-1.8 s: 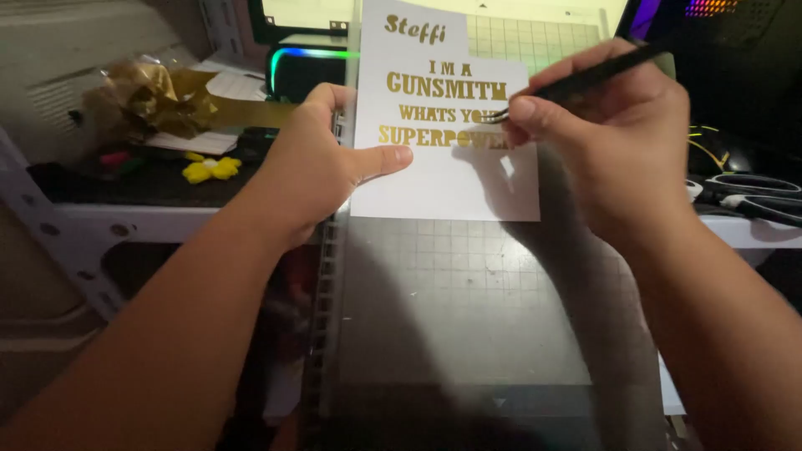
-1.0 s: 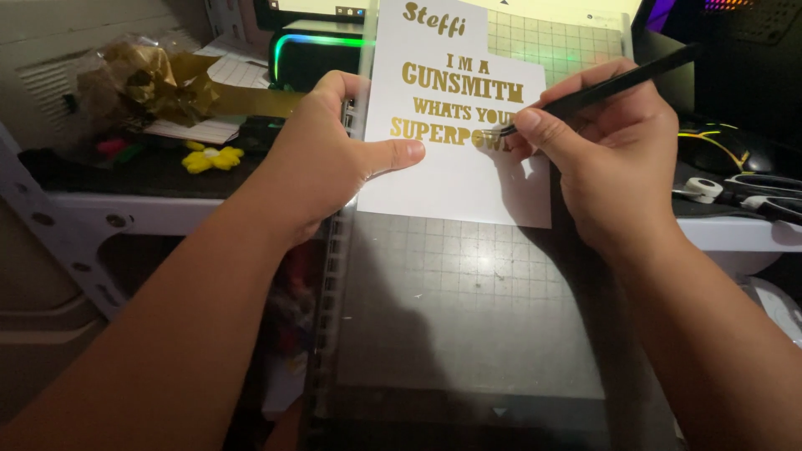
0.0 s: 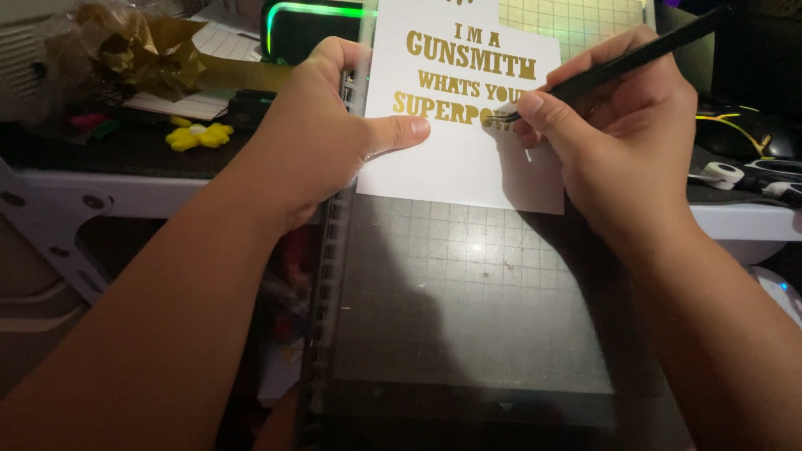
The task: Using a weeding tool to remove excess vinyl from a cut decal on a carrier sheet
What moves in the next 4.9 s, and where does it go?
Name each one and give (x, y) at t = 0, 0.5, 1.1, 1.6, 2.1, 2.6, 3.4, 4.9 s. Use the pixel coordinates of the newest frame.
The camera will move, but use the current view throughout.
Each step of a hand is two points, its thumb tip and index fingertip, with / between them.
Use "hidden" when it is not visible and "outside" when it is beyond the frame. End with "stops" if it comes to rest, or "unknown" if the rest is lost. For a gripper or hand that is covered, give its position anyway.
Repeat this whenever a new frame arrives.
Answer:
black curved tweezers: (608, 70) (613, 79) (615, 76) (616, 81) (614, 79) (611, 87) (601, 107) (674, 118)
right hand: (521, 92)/(565, 84) (518, 96)/(563, 98) (519, 92)/(565, 89) (520, 94)/(563, 98) (519, 94)/(570, 92) (519, 96)/(556, 100) (518, 104)/(541, 118) (650, 65)/(634, 118)

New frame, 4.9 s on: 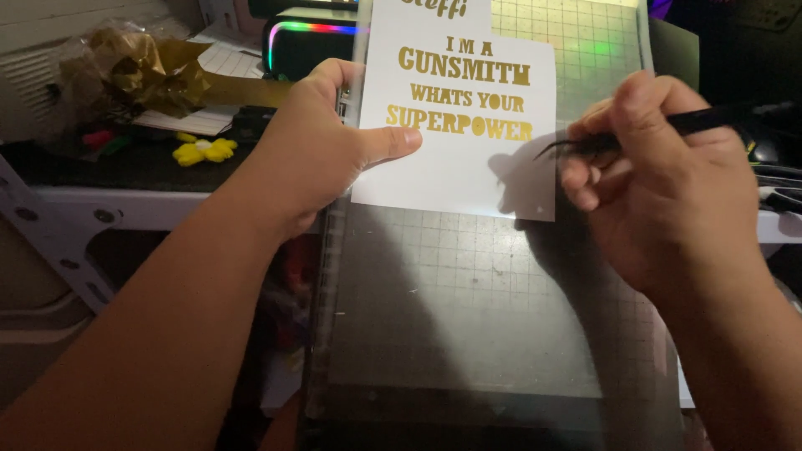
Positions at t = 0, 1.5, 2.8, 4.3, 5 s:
black curved tweezers: (652, 129) (587, 144) (588, 139) (593, 93) (589, 96)
right hand: (628, 79)/(615, 129) (503, 120)/(556, 128) (499, 124)/(555, 128) (536, 108)/(578, 88) (535, 110)/(575, 88)

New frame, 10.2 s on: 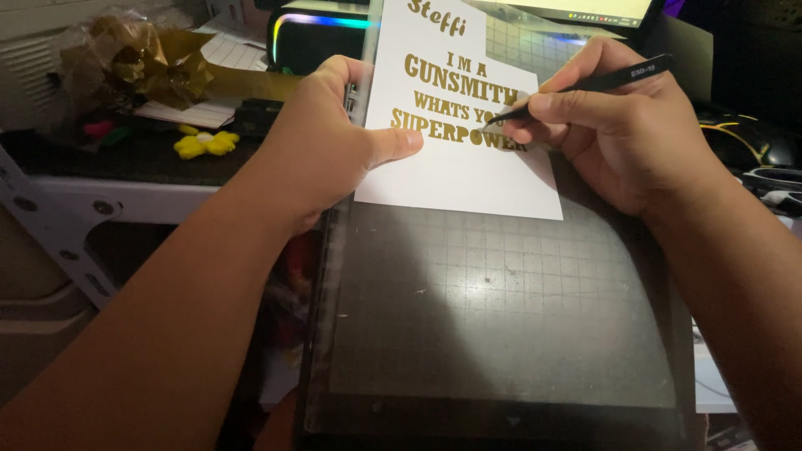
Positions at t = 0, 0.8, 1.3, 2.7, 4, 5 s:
left hand: (419, 142)/(390, 92) (419, 142)/(393, 95) (420, 142)/(394, 94) (418, 141)/(391, 92) (421, 140)/(390, 94) (434, 152)/(386, 84)

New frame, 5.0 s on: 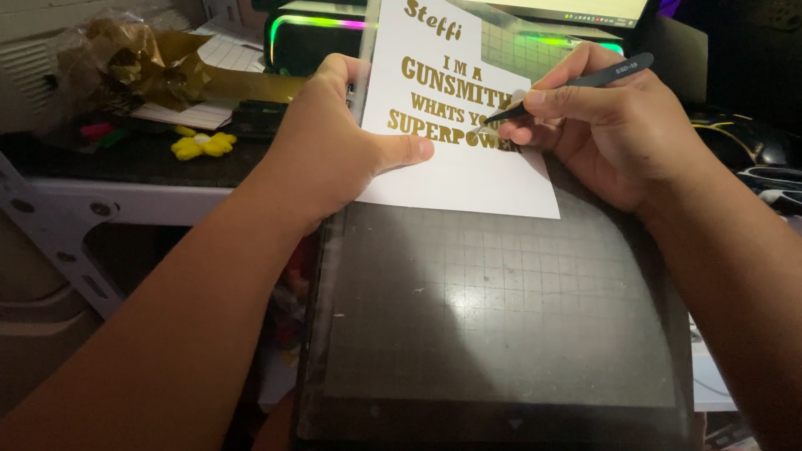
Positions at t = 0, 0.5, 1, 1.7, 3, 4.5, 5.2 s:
left hand: (430, 152)/(382, 85) (429, 154)/(382, 89) (430, 153)/(384, 91) (390, 166)/(460, 154) (401, 170)/(455, 158) (395, 179)/(458, 162) (397, 180)/(456, 163)
right hand: (530, 104)/(553, 96) (529, 108)/(548, 99) (527, 109)/(548, 100) (526, 107)/(550, 97) (521, 110)/(535, 103) stops

